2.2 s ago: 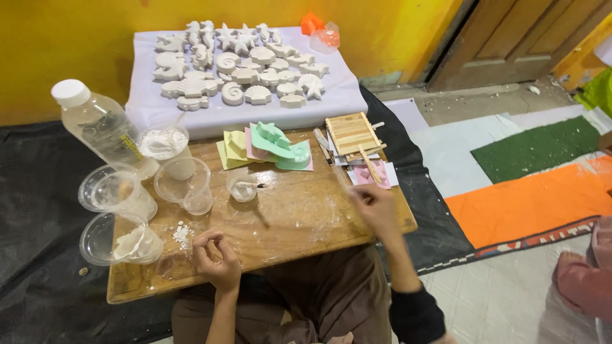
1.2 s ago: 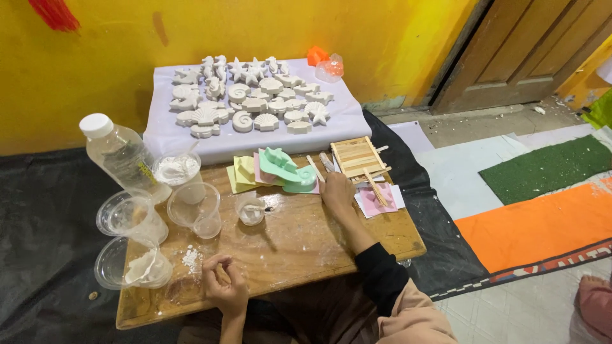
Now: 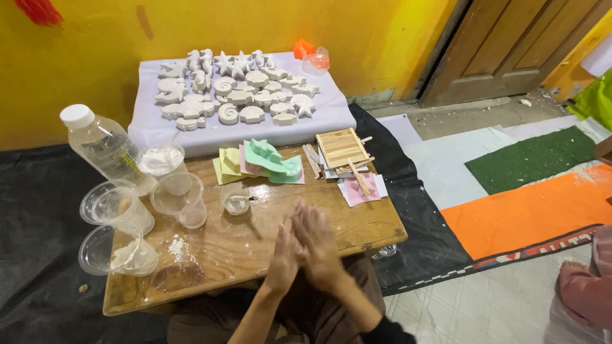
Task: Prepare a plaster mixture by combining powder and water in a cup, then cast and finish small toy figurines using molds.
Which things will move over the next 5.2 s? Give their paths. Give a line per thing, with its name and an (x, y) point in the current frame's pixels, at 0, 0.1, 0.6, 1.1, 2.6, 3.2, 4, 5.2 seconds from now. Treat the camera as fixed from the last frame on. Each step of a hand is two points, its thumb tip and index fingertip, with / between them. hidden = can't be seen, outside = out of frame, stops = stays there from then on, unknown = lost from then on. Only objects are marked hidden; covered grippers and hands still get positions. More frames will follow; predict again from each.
pink silicone star mold: (361, 188) (361, 188) (360, 190) (369, 199) (298, 247) (307, 248) (289, 249) (293, 251)
left hand: (283, 225)/(301, 199) (286, 230)/(288, 195) (246, 251)/(249, 236) (244, 262)/(247, 249) (280, 246)/(282, 250) (283, 248)/(293, 261) (280, 235)/(287, 239) (275, 236)/(273, 245)
right hand: (298, 242)/(295, 215) (332, 216)/(342, 193) (357, 199)/(361, 176) (366, 209)/(371, 188) (327, 235)/(336, 267) (336, 228)/(331, 238) (310, 234)/(307, 256) (312, 232)/(307, 236)

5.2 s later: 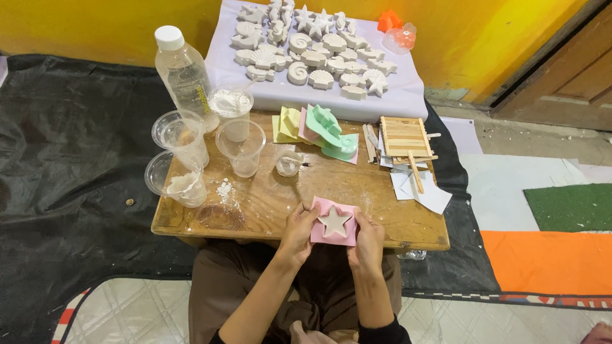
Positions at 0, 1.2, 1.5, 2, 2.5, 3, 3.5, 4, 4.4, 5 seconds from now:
pink silicone star mold: (334, 223) (338, 209) (341, 208) (342, 207) (341, 206) (328, 214) (326, 215) (332, 207) stops
white plaster star: (334, 223) (338, 210) (340, 208) (341, 207) (330, 184) (323, 182) (327, 176) (378, 194) (391, 204) (402, 209)
left hand: (316, 203)/(312, 212) (319, 188)/(322, 200) (320, 188)/(323, 200) (322, 188)/(325, 198) (320, 187)/(323, 194) (311, 200)/(310, 197) (310, 202)/(309, 198) (333, 194)/(314, 183) (329, 206)/(316, 183) (330, 211)/(324, 191)
right hand: (355, 210)/(348, 212) (356, 203)/(349, 204) (362, 200)/(348, 206) (369, 199)/(355, 210) (358, 199)/(348, 206) (345, 187)/(352, 185) (324, 187)/(327, 174) (401, 199)/(380, 185) (416, 209)/(392, 194) (424, 215)/(395, 196)

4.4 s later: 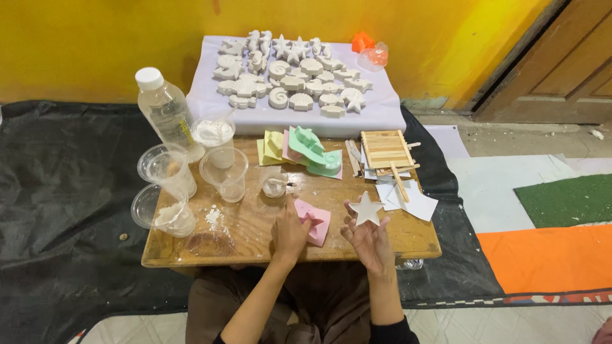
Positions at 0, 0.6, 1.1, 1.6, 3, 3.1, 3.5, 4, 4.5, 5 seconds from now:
pink silicone star mold: (313, 222) (312, 221) (311, 219) (311, 219) (311, 219) (311, 219) (311, 219) (315, 218) (311, 222) (353, 211)
white plaster star: (366, 209) (377, 214) (366, 224) (351, 218) (334, 213) (326, 218) (293, 229) (277, 226) (283, 231) (284, 233)
left hand: (309, 218)/(295, 197) (311, 222)/(303, 203) (353, 237)/(345, 219) (340, 222)/(334, 217) (303, 205)/(313, 200) (308, 214)/(315, 208) (286, 231)/(292, 228) (271, 227)/(274, 221) (278, 231)/(279, 226) (280, 234)/(280, 227)
right hand: (390, 212)/(366, 200) (397, 217)/(369, 201) (383, 222)/(355, 207) (372, 219)/(349, 214) (353, 214)/(342, 209) (342, 211)/(335, 208) (335, 207)/(331, 211) (326, 233)/(312, 222) (324, 234)/(318, 235) (380, 215)/(373, 221)

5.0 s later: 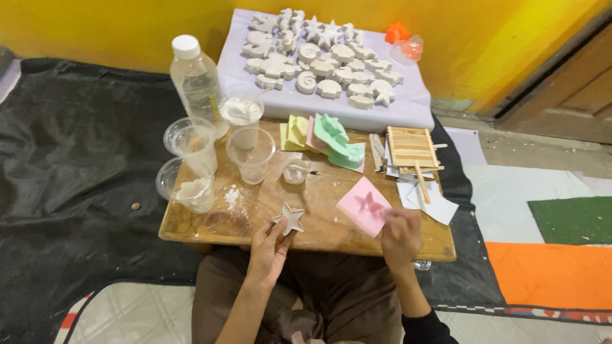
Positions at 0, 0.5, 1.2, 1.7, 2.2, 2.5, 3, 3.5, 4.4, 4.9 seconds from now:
pink silicone star mold: (366, 205) (413, 187) (355, 135) stops
white plaster star: (290, 219) (290, 218) (306, 223) (308, 221) (325, 224) (326, 226) (326, 225) (324, 222) (323, 218) (318, 213)
flat wooden craft stick: (375, 152) (375, 152) (373, 150) (380, 161) (355, 203) (352, 206) (327, 216) (340, 222) (328, 224) (322, 215)
left hand: (286, 220)/(286, 213) (285, 220)/(289, 213) (300, 222)/(302, 217) (303, 221)/(306, 216) (325, 223)/(321, 210) (325, 224)/(326, 213) (326, 224)/(324, 211) (322, 222)/(321, 210) (321, 221)/(324, 209) (318, 221)/(316, 205)
right hand: (389, 212)/(382, 218) (420, 205)/(423, 198) (380, 159)/(382, 169) (380, 166)/(382, 176) (360, 225)/(359, 221) (357, 224)/(355, 223) (338, 232)/(342, 233) (347, 238)/(349, 240) (341, 238)/(348, 238) (334, 229)/(341, 225)

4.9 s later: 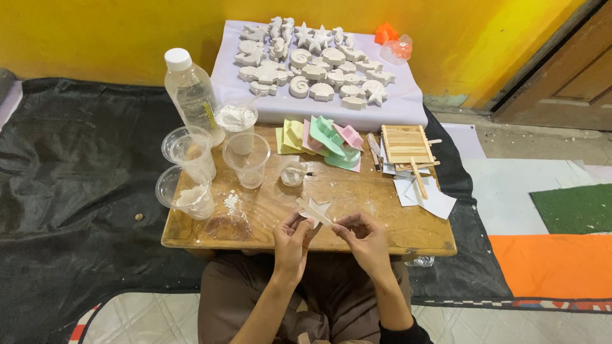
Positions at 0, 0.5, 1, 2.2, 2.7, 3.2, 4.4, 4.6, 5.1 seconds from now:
white plaster star: (316, 212) (314, 210) (318, 210) (321, 224) (323, 223) (323, 224) (322, 222) stops
flat wooden craft stick: (317, 213) (321, 212) (319, 209) (320, 212) (319, 213) (328, 204) (325, 202) (339, 202) (327, 205)
left hand: (316, 220)/(313, 205) (315, 218)/(308, 201) (319, 221)/(313, 204) (327, 220)/(324, 215) (328, 221)/(327, 217) (330, 220)/(325, 215) (328, 226)/(320, 214) stops
right hand: (331, 226)/(337, 222) (336, 224)/(344, 219) (334, 224)/(342, 220) (340, 222)/(343, 217) (337, 222)/(342, 218) (346, 216)/(351, 214) (335, 223)/(338, 222) (346, 220)/(349, 220) (338, 222)/(342, 221)

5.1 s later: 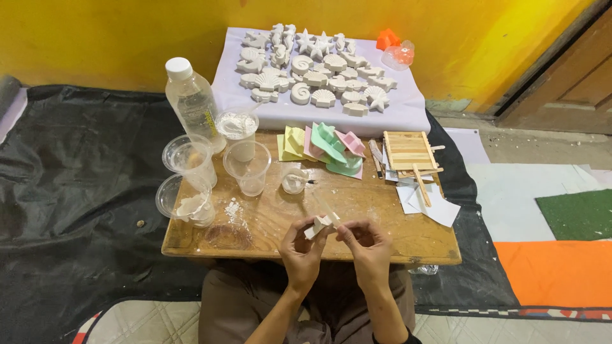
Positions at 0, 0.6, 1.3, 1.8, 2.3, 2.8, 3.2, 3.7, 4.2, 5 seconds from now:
white plaster star: (320, 226) (321, 223) (317, 224) (328, 224) (326, 235) (329, 236) (330, 236) (326, 228) stops
flat wooden craft stick: (326, 211) (341, 210) (343, 219) (340, 213) (333, 219) (328, 214) (331, 212) (344, 207) (326, 212) (324, 214)
left hand: (328, 232)/(318, 219) (323, 226)/(316, 215) (321, 231)/(313, 222) (334, 231)/(326, 215) (329, 232)/(328, 221) (334, 236)/(333, 228) (335, 236)/(334, 228) (335, 231)/(332, 218) (340, 231)/(329, 222) (340, 232)/(329, 224)
right hand: (337, 228)/(341, 228) (347, 224)/(351, 222) (339, 244)/(350, 248) (346, 238)/(351, 236) (351, 232)/(352, 225) (347, 227)/(356, 222) (350, 225)/(359, 223) (359, 222)/(360, 219) (342, 229)/(346, 230) (341, 229)/(344, 230)

